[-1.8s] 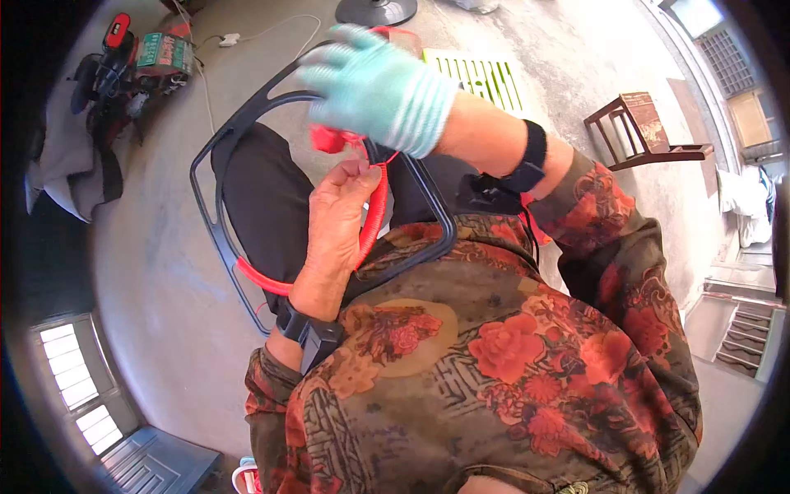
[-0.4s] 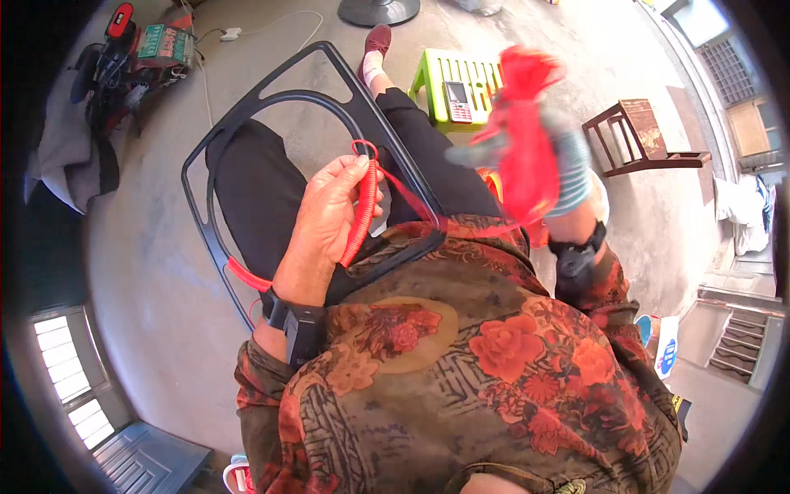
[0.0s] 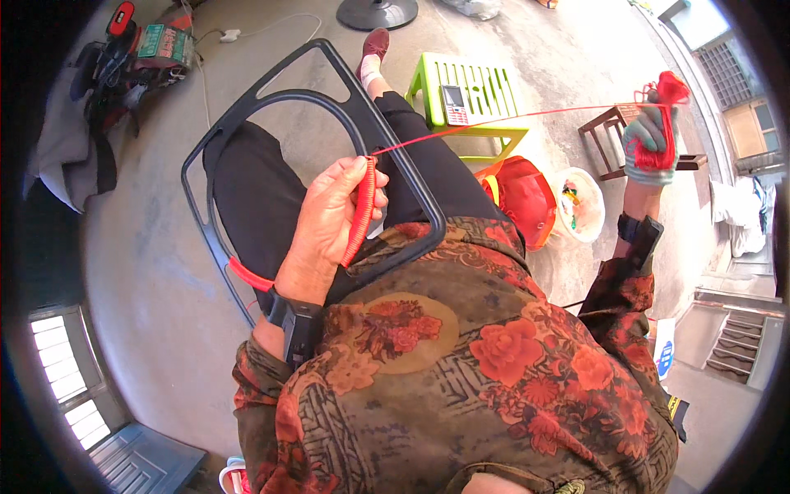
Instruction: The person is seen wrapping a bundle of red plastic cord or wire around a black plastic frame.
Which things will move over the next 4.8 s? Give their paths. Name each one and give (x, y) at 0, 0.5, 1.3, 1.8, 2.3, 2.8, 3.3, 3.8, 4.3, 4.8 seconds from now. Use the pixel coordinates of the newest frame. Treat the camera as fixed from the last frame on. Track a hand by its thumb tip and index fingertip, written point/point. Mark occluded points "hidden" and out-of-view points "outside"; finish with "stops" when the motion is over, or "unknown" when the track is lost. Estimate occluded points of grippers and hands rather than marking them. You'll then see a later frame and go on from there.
bundle of red plastic cord: (660, 123) (356, 66) (379, 184) (569, 115) (525, 54) (466, 110) (382, 198) (377, 178) (607, 118) (376, 40)
right hand: (671, 114)/(662, 106) (394, 72)/(387, 46) (410, 179)/(386, 154) (573, 104)/(537, 92) (527, 43)/(518, 33) (348, 150)/(337, 145) (413, 195)/(389, 160) (400, 190)/(389, 162) (621, 86)/(595, 80) (408, 57)/(398, 27)

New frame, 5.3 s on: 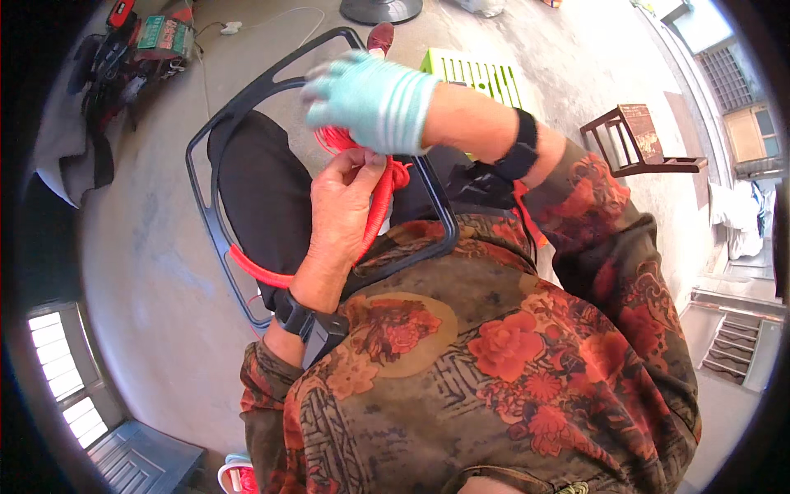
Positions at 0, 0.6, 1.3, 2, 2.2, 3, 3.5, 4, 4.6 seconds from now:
black plastic frame: (318, 173) (322, 173) (307, 158) (308, 155) (311, 154) (289, 172) (256, 201) (273, 197) (295, 189)
bundle of red plastic cord: (346, 142) (387, 193) (567, 130) (528, 48) (400, 72) (417, 130) (429, 174) (410, 102) (380, 165)
left hand: (382, 155)/(385, 159) (370, 145)/(381, 150) (365, 153)/(377, 163) (367, 152)/(377, 162) (375, 158)/(383, 166) (339, 167)/(351, 166) (252, 145)/(271, 153) (320, 174)/(329, 175) (372, 195)/(385, 189)
right hand: (361, 130)/(331, 119) (414, 191)/(393, 165) (572, 110)/(555, 122) (544, 17)/(512, 22) (404, 41)/(400, 30) (359, 184)/(354, 188) (438, 123)/(404, 158) (401, 93)/(411, 79) (348, 85)/(302, 125)

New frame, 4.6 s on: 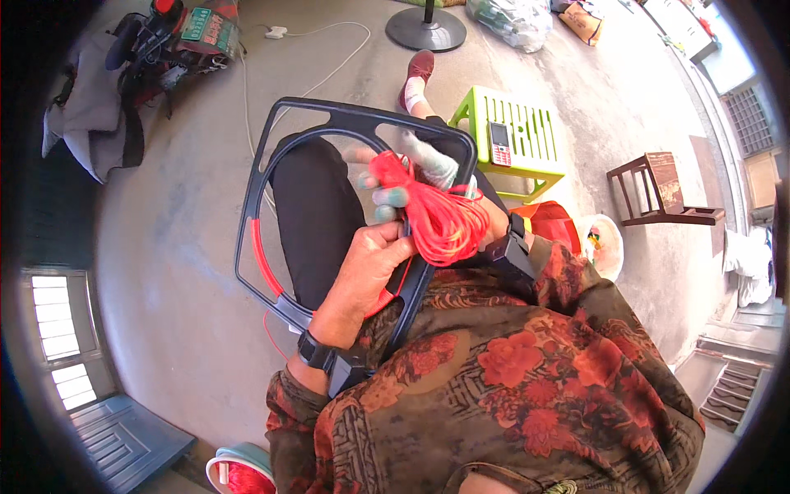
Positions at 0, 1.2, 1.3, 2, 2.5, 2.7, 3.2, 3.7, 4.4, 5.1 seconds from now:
black plastic frame: (346, 220) (334, 234) (333, 234) (327, 232) (325, 230) (323, 228) (338, 231) (347, 225) (307, 242) (348, 225)
bundle of red plastic cord: (432, 212) (456, 169) (464, 171) (509, 221) (480, 225) (519, 176) (434, 153) (437, 214) (583, 202) (373, 173)
left hand: (418, 236)/(430, 231) (405, 229)/(399, 244) (404, 229)/(400, 242) (389, 215)/(397, 223) (376, 214)/(382, 217) (373, 214)/(371, 228) (408, 221)/(412, 229) (413, 233)/(421, 221) (357, 214)/(365, 214) (408, 219)/(414, 226)
right hand: (411, 133)/(361, 162) (473, 123)/(447, 130) (483, 126)/(456, 132) (515, 238)/(507, 210) (477, 173)/(463, 179) (539, 145)/(524, 149) (439, 133)/(450, 117) (438, 136)/(371, 161) (612, 152)/(588, 164) (406, 136)/(400, 133)

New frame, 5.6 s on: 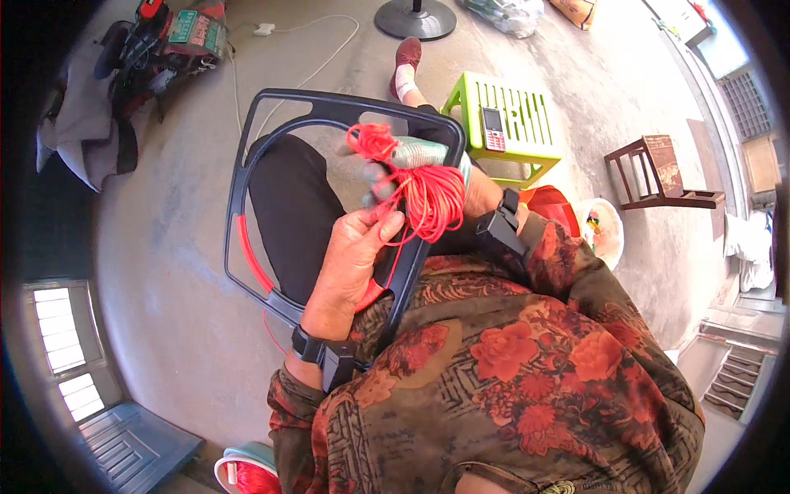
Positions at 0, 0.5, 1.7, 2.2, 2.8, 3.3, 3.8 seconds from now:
black plastic frame: (338, 217) (319, 224) (336, 216) (319, 226) (323, 225) (332, 219) (327, 219)
bundle of red plastic cord: (415, 185) (550, 174) (425, 191) (505, 153) (460, 152) (398, 192) (398, 157)
left hand: (396, 217)/(405, 206) (371, 205)/(378, 214) (394, 212)/(404, 207) (370, 208)/(377, 216) (377, 213)/(375, 213) (388, 213)/(395, 198) (379, 211)/(385, 216)
right hand: (394, 153)/(364, 148) (573, 133)/(550, 136) (410, 129)/(353, 150) (539, 103)/(504, 108) (452, 135)/(460, 124) (382, 127)/(350, 140) (432, 131)/(415, 120)

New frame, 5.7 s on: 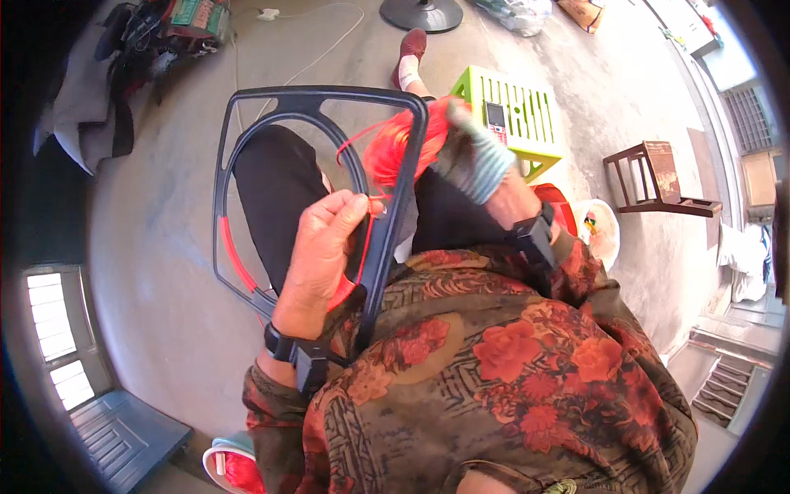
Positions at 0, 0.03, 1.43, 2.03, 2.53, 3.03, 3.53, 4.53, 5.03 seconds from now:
black plastic frame: (314, 210) (308, 214) (331, 210) (311, 216) (309, 225) (332, 211) (331, 207) (322, 214) (327, 207)
bundle of red plastic cord: (405, 143) (424, 140) (409, 195) (421, 140) (582, 188) (375, 150) (417, 198) (489, 154) (393, 193)
left hand: (365, 202)/(382, 202) (358, 199)/(374, 203) (388, 204)/(401, 202) (365, 208)/(380, 216) (353, 203)/(365, 207) (389, 209)/(397, 214) (389, 217)/(403, 210) (375, 205)/(377, 211) (374, 202)/(387, 192)
right hand: (445, 113)/(423, 115) (470, 104)/(442, 108) (375, 124)/(343, 150) (458, 108)/(433, 108) (589, 153)/(577, 162) (402, 119)/(397, 119) (391, 156)/(356, 156) (478, 138)/(484, 126) (391, 114)/(352, 130)

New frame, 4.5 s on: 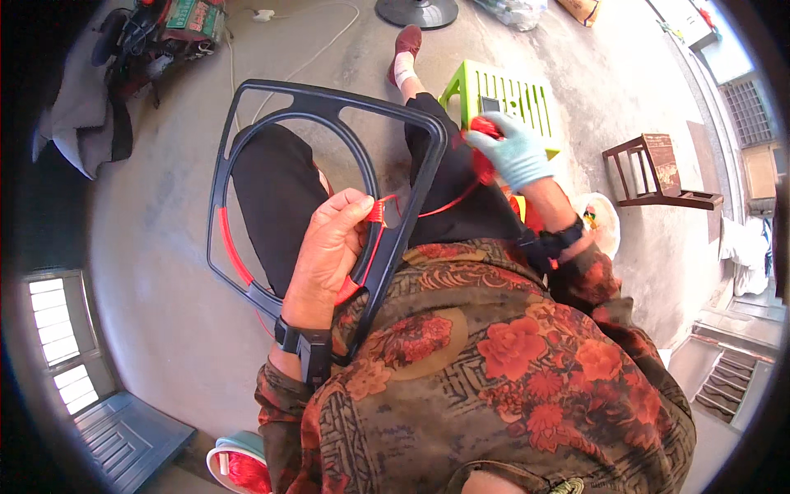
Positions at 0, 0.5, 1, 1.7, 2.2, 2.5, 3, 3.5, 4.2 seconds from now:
black plastic frame: (316, 210) (321, 203) (315, 205) (319, 206) (323, 201) (321, 197) (316, 205) (326, 198) (323, 198)
bundle of red plastic cord: (485, 148) (385, 188) (475, 156) (470, 142) (406, 188) (404, 173) (543, 196) (404, 123) (391, 179)
left hand: (369, 200)/(371, 206) (367, 196)/(381, 187) (369, 199)/(381, 203) (369, 197)/(374, 204) (381, 199)/(396, 194) (372, 194)/(385, 197) (360, 185)/(369, 190) (377, 194)/(382, 202) (375, 200)/(387, 185)
right hand: (474, 132)/(480, 120) (382, 109)/(344, 125) (506, 120)/(476, 121) (467, 129)/(473, 119) (381, 123)/(353, 137) (410, 134)/(392, 136) (555, 156)/(528, 168) (418, 110)/(418, 107) (370, 145)/(342, 142)

